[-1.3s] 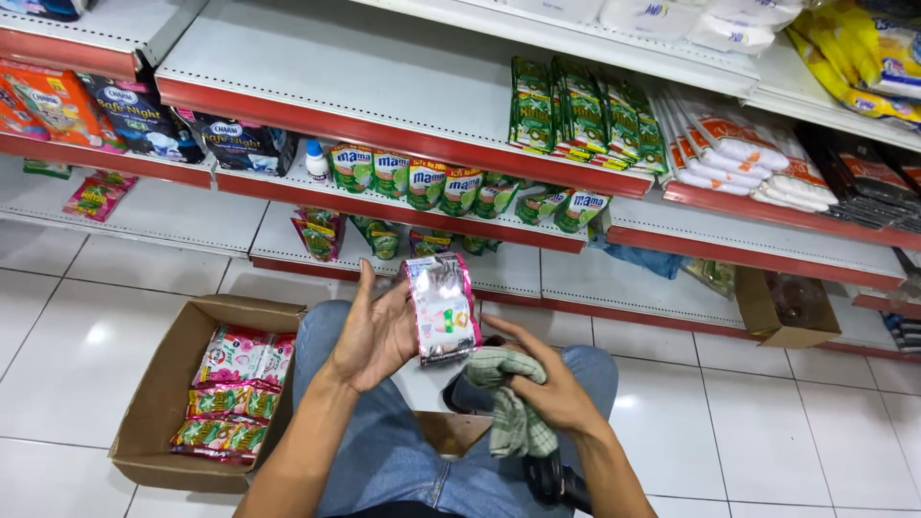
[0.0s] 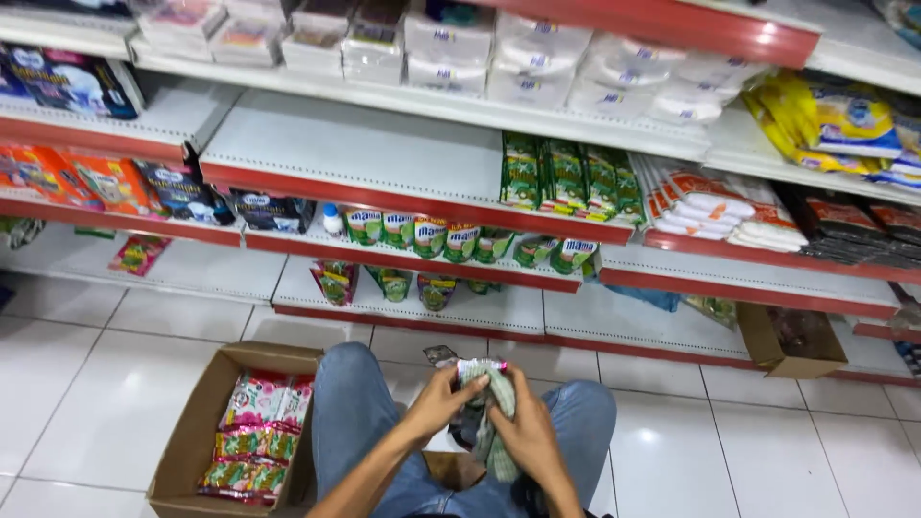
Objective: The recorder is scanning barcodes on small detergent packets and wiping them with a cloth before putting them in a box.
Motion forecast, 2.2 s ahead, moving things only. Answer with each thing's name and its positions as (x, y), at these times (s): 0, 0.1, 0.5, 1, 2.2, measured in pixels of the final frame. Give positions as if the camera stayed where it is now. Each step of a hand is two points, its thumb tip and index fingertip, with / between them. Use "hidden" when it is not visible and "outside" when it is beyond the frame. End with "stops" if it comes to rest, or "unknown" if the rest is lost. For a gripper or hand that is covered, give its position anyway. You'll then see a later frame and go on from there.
pink and silver detergent packet: (473, 383) (474, 381) (473, 383) (473, 372) (458, 348)
green checked cloth: (497, 422) (498, 428) (489, 432) (494, 412) (500, 333)
left hand: (485, 383)/(488, 380) (484, 384)/(489, 378) (478, 384)/(487, 383) (478, 378)/(485, 377) (437, 319)/(460, 331)
right hand: (492, 406)/(508, 365) (487, 414)/(510, 365) (485, 450)/(506, 379) (488, 429)/(503, 357) (493, 342)/(489, 310)

